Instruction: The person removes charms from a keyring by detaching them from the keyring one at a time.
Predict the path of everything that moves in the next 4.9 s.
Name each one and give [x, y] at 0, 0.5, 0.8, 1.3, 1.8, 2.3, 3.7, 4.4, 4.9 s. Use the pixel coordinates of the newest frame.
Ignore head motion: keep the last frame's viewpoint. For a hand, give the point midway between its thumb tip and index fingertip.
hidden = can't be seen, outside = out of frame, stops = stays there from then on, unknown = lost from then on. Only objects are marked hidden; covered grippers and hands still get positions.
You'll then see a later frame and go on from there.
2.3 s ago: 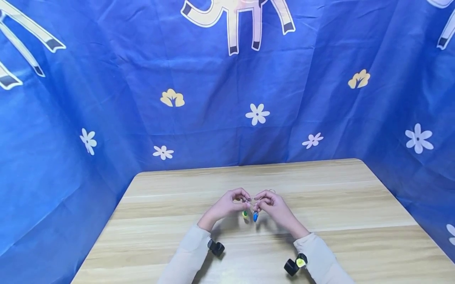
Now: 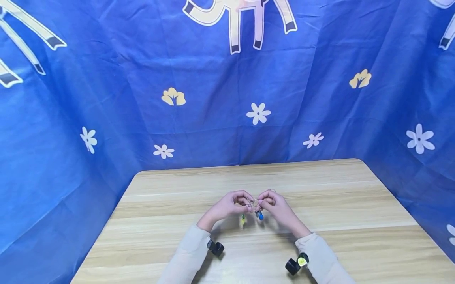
metal keyring with keys: [249, 204] [246, 199] [246, 200] [247, 201] [247, 201] [243, 198] [241, 197] stops
bright blue charm: [260, 215] [257, 211] [256, 212] [258, 212] [259, 213] [258, 215] [286, 206] [286, 203] [287, 201]
left hand: [241, 207] [237, 204] [237, 203] [239, 204] [238, 205] [236, 200] [233, 198] stops
right hand: [246, 201] [243, 199] [242, 201] [245, 200] [244, 201] [246, 201] [280, 195] [274, 189] [277, 184]

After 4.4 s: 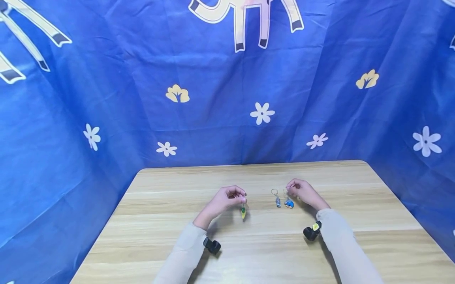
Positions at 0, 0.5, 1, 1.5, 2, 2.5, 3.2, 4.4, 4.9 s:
green and yellow charm: [243, 212] [244, 212] [244, 210] [246, 212] [249, 213] [247, 215] [250, 212] [259, 216] [261, 214]
right hand: [277, 189] [280, 184] [291, 175] [260, 193] [241, 204] stops

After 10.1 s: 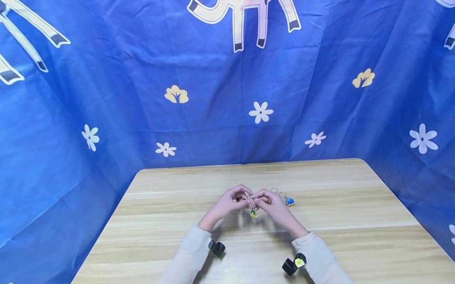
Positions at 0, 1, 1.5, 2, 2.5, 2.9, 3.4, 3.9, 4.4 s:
green and yellow charm: [253, 214] [252, 213] [254, 212] [256, 211] [255, 212] [255, 211] [260, 211] [266, 208] [266, 203]
right hand: [242, 200] [243, 199] [243, 198] [244, 197] [243, 199] [243, 200] [247, 199] [253, 197] [253, 190]

